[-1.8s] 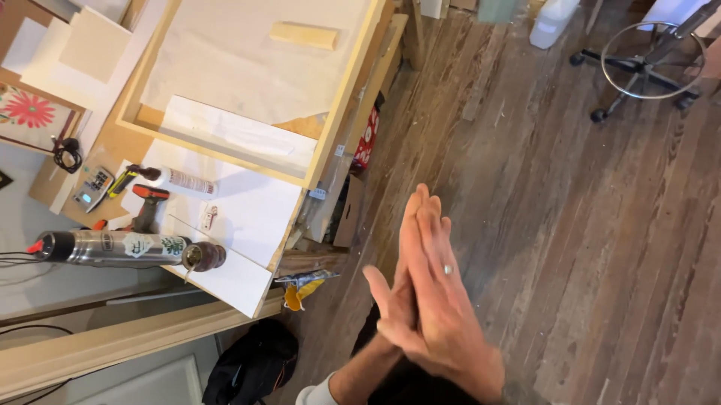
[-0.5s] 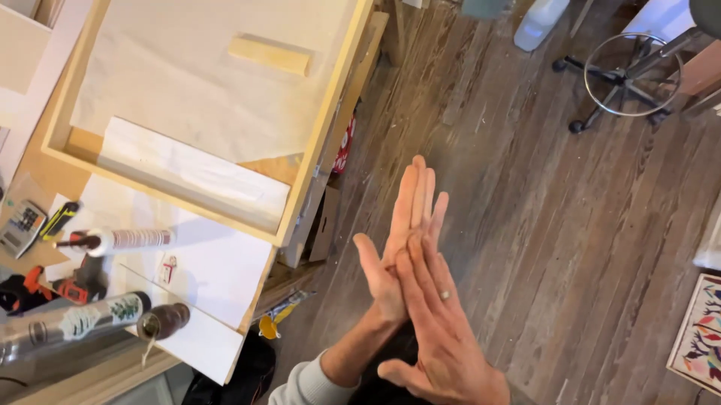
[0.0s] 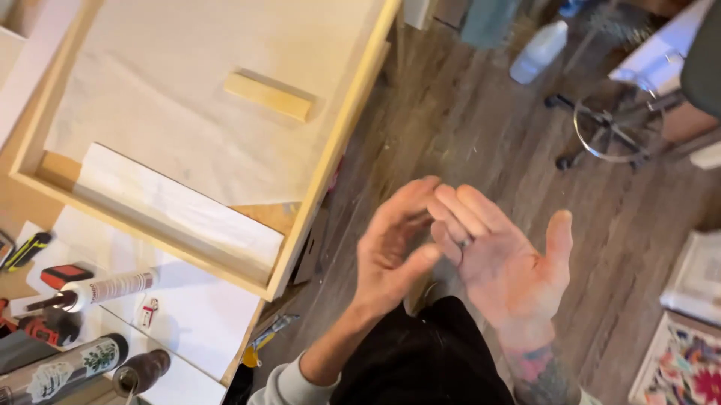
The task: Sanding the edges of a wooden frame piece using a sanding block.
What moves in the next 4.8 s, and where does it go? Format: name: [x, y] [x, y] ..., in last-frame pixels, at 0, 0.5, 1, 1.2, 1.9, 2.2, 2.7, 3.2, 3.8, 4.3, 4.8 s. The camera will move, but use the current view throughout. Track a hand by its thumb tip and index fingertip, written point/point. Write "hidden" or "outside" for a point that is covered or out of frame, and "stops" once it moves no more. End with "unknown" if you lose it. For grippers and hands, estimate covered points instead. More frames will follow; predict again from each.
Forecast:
large light wooden frame: [347, 113] [347, 113] [347, 113] [347, 113] [347, 113] [347, 113] [347, 113] [347, 113] [347, 113] [395, 116] [404, 110]
left hand: [436, 249]/[419, 190] [488, 78]/[505, 81] outside outside outside outside outside outside outside [369, 129]/[372, 137] [327, 171]/[330, 182]
right hand: [569, 217]/[455, 192] [590, 92]/[478, 104] [593, 10]/[595, 27] outside outside outside/[560, 1] outside outside outside outside outside

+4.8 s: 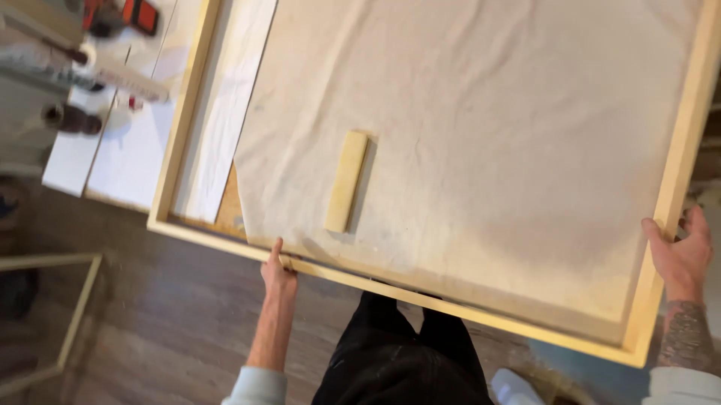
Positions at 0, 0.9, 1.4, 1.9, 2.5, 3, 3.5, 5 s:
large light wooden frame: [389, 290] [372, 274] [365, 269] [395, 245] [479, 280] [463, 281] hidden [466, 287]
yellow sanding block: [346, 181] [346, 181] [346, 181] [499, 218] [711, 329] [626, 320] [656, 310] [661, 316]
left hand: [278, 243]/[274, 243] [272, 235]/[259, 229] [339, 204]/[296, 190] [481, 256]/[469, 227] [570, 320]/[560, 281] [555, 314]/[518, 281] unknown
right hand: [645, 225]/[684, 215] [658, 177]/[667, 165] [656, 199]/[656, 203] [499, 256]/[536, 224] [698, 344]/outside [635, 349]/[642, 329] [643, 361]/[642, 346] [640, 348]/[648, 330]

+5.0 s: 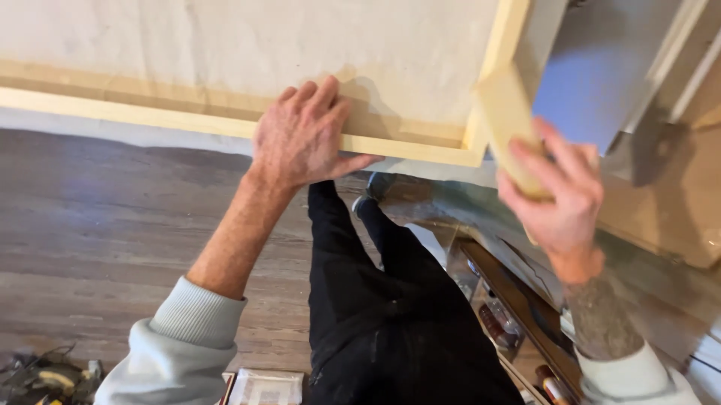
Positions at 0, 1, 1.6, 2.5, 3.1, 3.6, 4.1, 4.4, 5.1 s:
large light wooden frame: [214, 125] [245, 125] [253, 125] [233, 124] [227, 123] [238, 123] [231, 124] [234, 126] [227, 124]
yellow sanding block: [513, 130] [467, 151] [489, 156] [507, 133] [518, 141] [475, 164] [474, 132] [473, 136] [500, 148]
left hand: [376, 161]/[328, 112] [384, 159]/[349, 112] [419, 156]/[372, 132] [416, 156]/[370, 128] stops
right hand: [479, 183]/[488, 155] [480, 184]/[493, 158] [487, 175]/[507, 151] [483, 162]/[503, 138] [492, 174]/[508, 151] [487, 185]/[500, 162] [479, 177]/[494, 156] stops

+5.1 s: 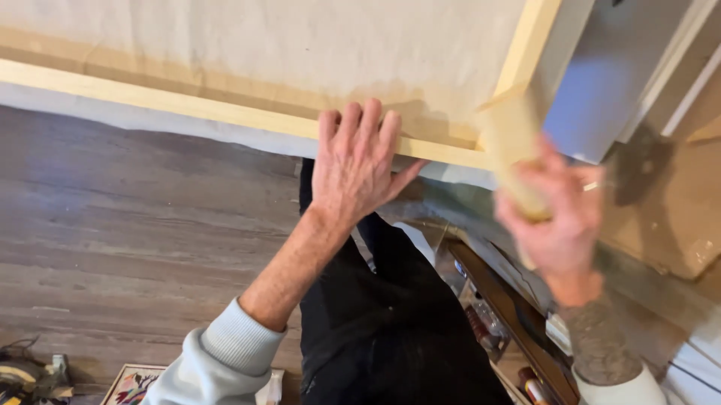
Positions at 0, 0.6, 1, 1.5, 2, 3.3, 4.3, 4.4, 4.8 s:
yellow sanding block: [517, 154] [530, 142] [494, 127] [529, 125] [508, 162] [505, 117] [483, 154] [530, 119] [469, 114]
right hand: [490, 182]/[513, 161] [493, 179]/[516, 158] [483, 178]/[504, 160] [485, 175]/[507, 155] [495, 186]/[515, 167] [484, 178]/[505, 159] [484, 175]/[512, 148] [482, 164]/[508, 139] [464, 164]/[489, 143]

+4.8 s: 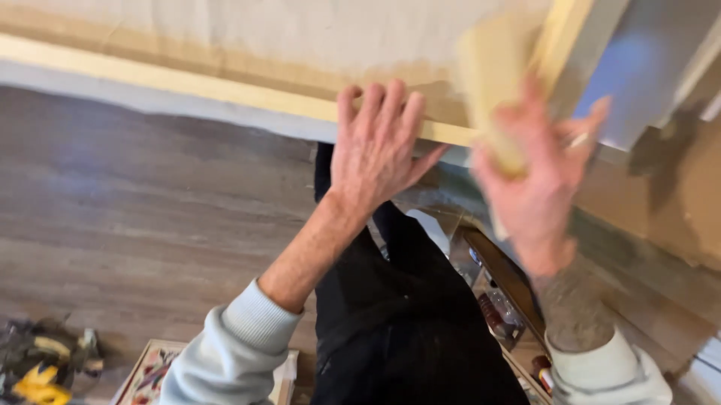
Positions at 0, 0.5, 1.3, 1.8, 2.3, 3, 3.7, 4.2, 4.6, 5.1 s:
yellow sanding block: [497, 99] [561, 92] [548, 126] [487, 125] [566, 95] [559, 97] [529, 98] [551, 110] [508, 101] [531, 90]
right hand: [489, 151]/[517, 130] [502, 154]/[527, 131] [512, 152]/[537, 124] [499, 166]/[522, 144] [507, 156]/[532, 130] [506, 163]/[529, 121] [512, 176]/[524, 139] [520, 169]/[530, 132] [513, 171]/[523, 135] [511, 169]/[520, 134]

